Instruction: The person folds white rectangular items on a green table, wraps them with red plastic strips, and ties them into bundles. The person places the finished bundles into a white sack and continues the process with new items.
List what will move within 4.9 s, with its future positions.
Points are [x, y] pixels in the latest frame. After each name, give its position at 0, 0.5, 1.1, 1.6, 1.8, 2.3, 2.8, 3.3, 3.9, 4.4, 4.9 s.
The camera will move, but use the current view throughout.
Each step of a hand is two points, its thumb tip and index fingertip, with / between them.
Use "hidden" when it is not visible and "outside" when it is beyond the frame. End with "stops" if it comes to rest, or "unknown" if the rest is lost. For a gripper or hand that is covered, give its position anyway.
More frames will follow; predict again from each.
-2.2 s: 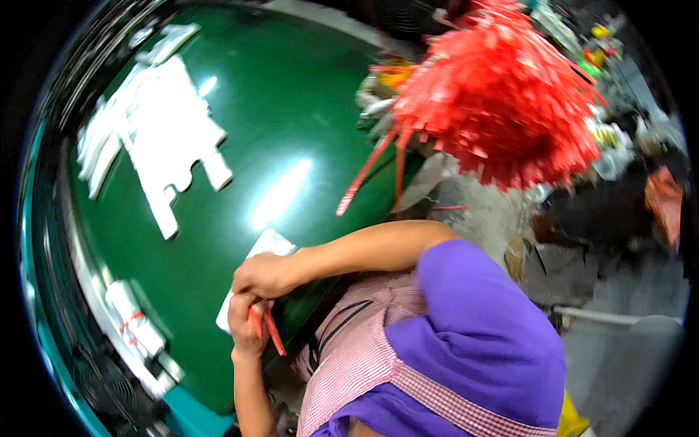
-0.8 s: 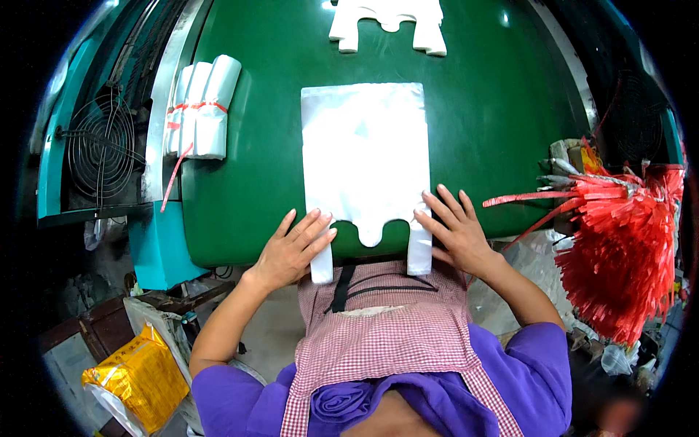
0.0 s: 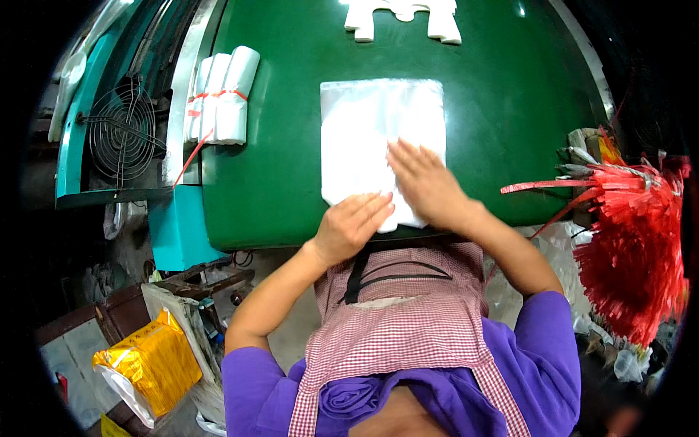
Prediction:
stack of white plastic bags: [382, 151] [381, 134] [380, 192] [390, 191] [393, 191] [392, 203] [384, 218] [378, 198] [370, 204] [356, 198] [246, 71]
stack of white plastic bags: [403, 9] [403, 9] [403, 9] [403, 9] [403, 9] [403, 9] [403, 9] [403, 9] [403, 9] [403, 9] outside
red plastic strip: hidden hidden hidden hidden hidden [544, 215] [414, 234] [366, 164] [380, 229] [337, 178] [251, 65]
left hand: [377, 217]/[390, 205] [369, 191]/[380, 169] [355, 215]/[365, 205] [367, 227]/[383, 208] [347, 219]/[351, 199] [384, 211]/[386, 190] [391, 206]/[400, 190] [404, 182]/[410, 166] [409, 209]/[399, 201] [330, 131]/[323, 124] [267, 112]/[272, 96]
right hand: [401, 188]/[396, 159] [398, 217]/[392, 185] [416, 207]/[392, 196] [415, 229]/[408, 194] [404, 212]/[409, 191] [552, 192]/[548, 182] [422, 239]/[412, 231] [421, 179]/[408, 181] [405, 176]/[397, 174] [401, 187]/[382, 151] [374, 34]/[388, 5]

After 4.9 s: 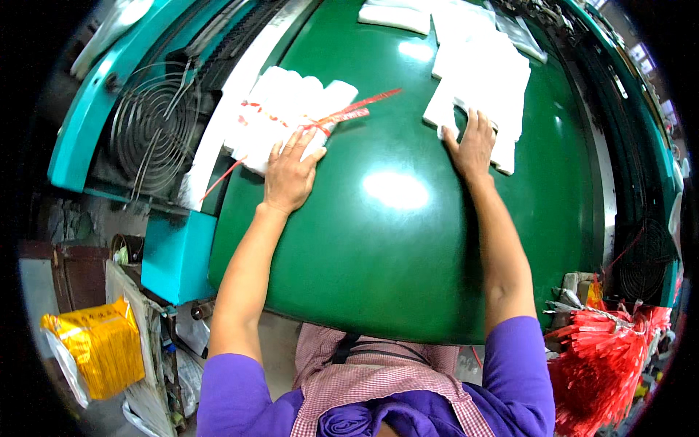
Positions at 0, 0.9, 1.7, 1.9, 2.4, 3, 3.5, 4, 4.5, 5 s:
stack of white plastic bags: [319, 123] [350, 160] stops
stack of white plastic bags: [484, 87] [447, 255] [448, 255] [444, 252] [444, 249] [423, 288] [426, 313] [433, 313] [396, 320] [415, 299]
red plastic strip: [328, 120] [351, 141] stops
red plastic strip: hidden hidden hidden hidden hidden hidden hidden hidden [448, 267] [424, 275]
left hand: [310, 164]/[321, 151] [353, 330]/[374, 310] [410, 308]/[426, 301] [422, 272]/[420, 266] [410, 277]/[422, 266] [400, 292]/[414, 288] [382, 327]/[405, 315] [408, 311]/[419, 290] [383, 317]/[390, 300] [396, 293]/[416, 274]
right hand: [439, 128]/[465, 105] [445, 349]/[456, 304] [436, 282]/[440, 258] [437, 283]/[449, 248] [430, 331]/[431, 305] [444, 298]/[430, 283] [420, 340]/[436, 314] [521, 326]/[537, 323] [387, 338]/[385, 333] [425, 307]/[411, 307]

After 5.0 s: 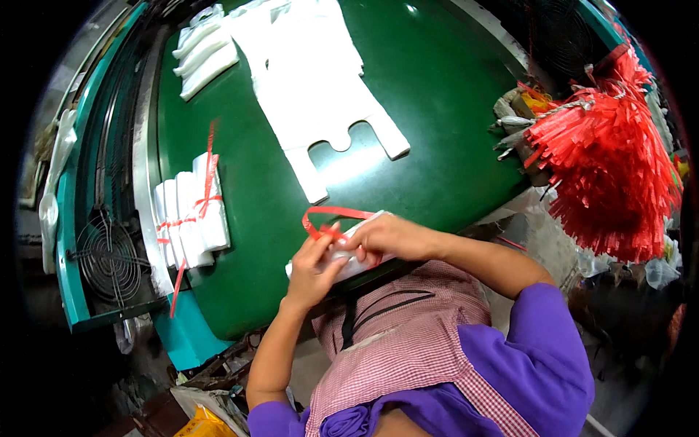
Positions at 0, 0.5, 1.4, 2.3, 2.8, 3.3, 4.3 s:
stack of white plastic bags: [341, 250] [345, 249] [275, 207] [225, 202] stops
stack of white plastic bags: [319, 101] [319, 101] [319, 101] [338, 203] [346, 201] [327, 187] [340, 238]
red plastic strip: [325, 227] [330, 246] [266, 226] [213, 196] stops
left hand: [339, 256]/[339, 230] [326, 252]/[322, 256] [266, 251]/[251, 216] [318, 295]/[325, 288] [333, 269]/[336, 255] [312, 228]/[309, 221] [322, 260]/[334, 246]
right hand: [357, 249]/[351, 258] [332, 246]/[327, 249] [293, 209]/[280, 186] [416, 256]/[394, 251] [347, 260]/[353, 253] [343, 248]/[330, 215] [375, 239]/[350, 241]

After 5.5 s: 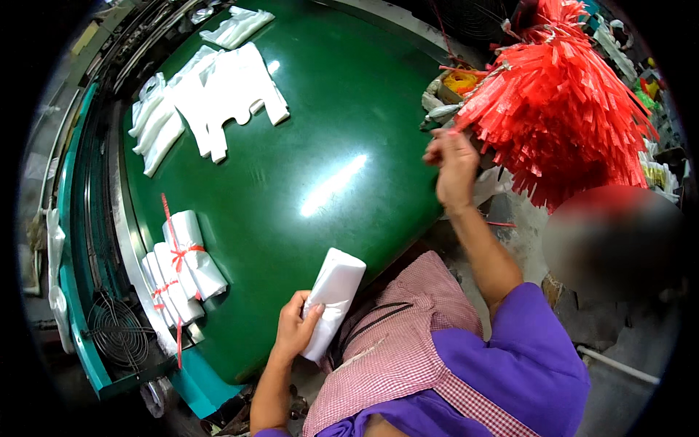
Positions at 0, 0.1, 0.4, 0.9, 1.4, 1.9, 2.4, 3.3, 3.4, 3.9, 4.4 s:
stack of white plastic bags: [331, 304] [302, 314] [257, 309] [291, 297] [289, 299] [286, 301] [278, 306] [282, 303] [282, 301] [276, 285] [273, 282]
red plastic strip: [453, 131] [378, 181] [298, 293] [240, 304] [239, 314] [232, 313] [232, 309] [262, 327] [259, 323] [241, 295] [250, 291]
left hand: [318, 306]/[314, 297] [305, 318]/[308, 308] [266, 309]/[267, 295] [302, 291]/[296, 274] [302, 299]/[296, 283] [296, 294]/[294, 287] [302, 298]/[299, 290] [323, 304]/[315, 304] [322, 303]/[315, 303] [201, 388]/[223, 367] outside
right hand: [437, 145]/[424, 146] [350, 254]/[341, 252] [361, 312]/[358, 311] [317, 288]/[312, 287] [318, 302]/[311, 296] [316, 306]/[302, 300] [292, 289]/[277, 284] [306, 282]/[292, 287] [309, 284]/[301, 286] [319, 280]/[280, 259] [309, 272]/[275, 253]

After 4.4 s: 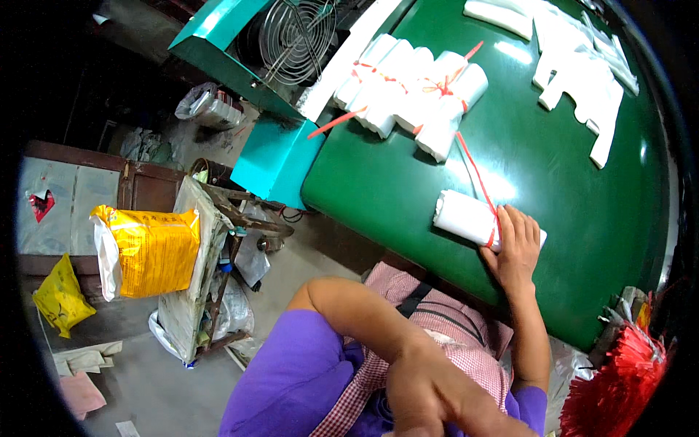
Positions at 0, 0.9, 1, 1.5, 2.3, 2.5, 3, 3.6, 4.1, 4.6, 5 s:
stack of white plastic bags: [487, 225] [485, 225] [486, 224] [486, 119] [479, 74] [481, 71] stops
stack of white plastic bags: [585, 93] [585, 93] [585, 93] [585, 93] [588, 99] [574, 124] [523, 199] [528, 207] [523, 205] [530, 199] [532, 192]
red plastic strip: [491, 216] [492, 215] [492, 214] [489, 109] [489, 72] [490, 69] [498, 74] stops
left hand: [389, 429]/outside [380, 435]/outside [381, 426]/outside [358, 128]/[355, 120] [464, 108]/[471, 93] [467, 113]/[473, 92] [433, 273]/[473, 247] [450, 233]/[456, 234] [475, 254]/[493, 256] [508, 226]/[527, 213] [503, 221]/[519, 215]
right hand: [486, 244]/[502, 209] [488, 246]/[503, 209] [488, 246]/[502, 209] [482, 122]/[496, 107] [564, 116]/[575, 117] [548, 150]/[558, 151] [516, 180]/[534, 158] [512, 294]/[513, 283] [499, 252]/[504, 239] [510, 244]/[533, 211] [550, 261]/[536, 242]

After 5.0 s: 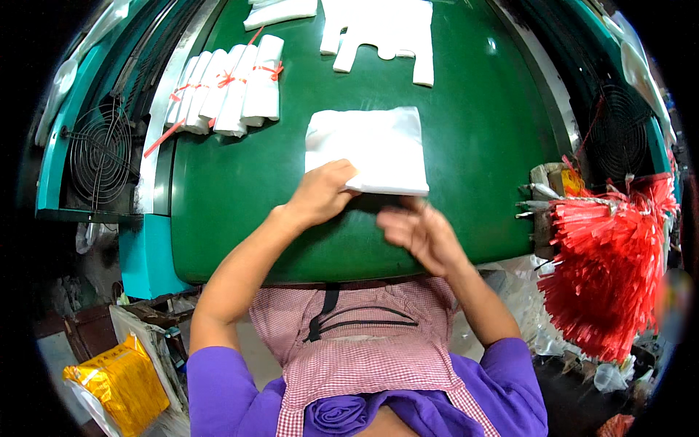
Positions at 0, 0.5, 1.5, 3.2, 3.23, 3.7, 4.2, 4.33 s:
stack of white plastic bags: [366, 152] [363, 204] [398, 212] [467, 269] [467, 269] [393, 221] [417, 228] [428, 241]
red plastic strip: hidden hidden hidden [504, 217] [501, 210] [349, 181] [330, 187] [323, 189]
left hand: [348, 197]/[360, 182] [365, 205]/[378, 197] [339, 222]/[340, 211] [334, 247]/[352, 228] [335, 248]/[351, 228] [334, 218]/[341, 200] [334, 207]/[337, 204] [330, 208]/[331, 208]
right hand: [414, 203]/[396, 194] [409, 214]/[387, 201] [398, 210]/[404, 201] [504, 213]/[491, 206] [499, 207]/[487, 202] [380, 266]/[385, 264] [354, 239]/[357, 236] [333, 260]/[343, 257]

